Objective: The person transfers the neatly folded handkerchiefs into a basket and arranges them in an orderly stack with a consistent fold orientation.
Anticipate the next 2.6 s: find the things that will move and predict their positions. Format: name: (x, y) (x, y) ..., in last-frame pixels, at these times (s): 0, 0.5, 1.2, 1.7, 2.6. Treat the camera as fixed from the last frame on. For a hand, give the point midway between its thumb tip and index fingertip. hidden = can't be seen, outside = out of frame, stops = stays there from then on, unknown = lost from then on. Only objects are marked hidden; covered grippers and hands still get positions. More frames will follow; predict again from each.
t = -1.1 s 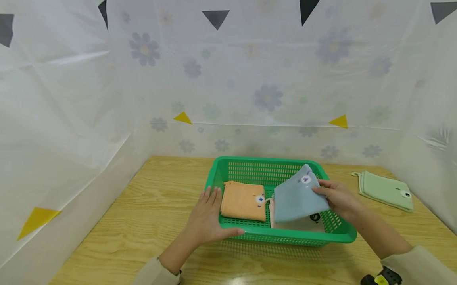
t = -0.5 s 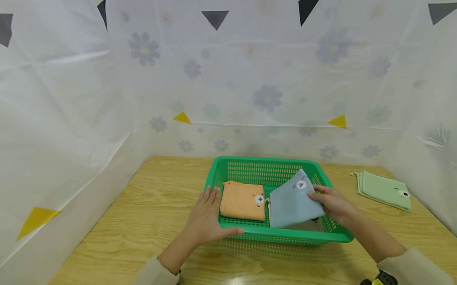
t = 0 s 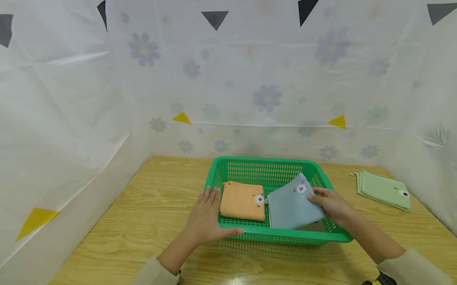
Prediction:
right hand: (310, 192) (313, 199) (317, 194) (322, 184) (339, 175)

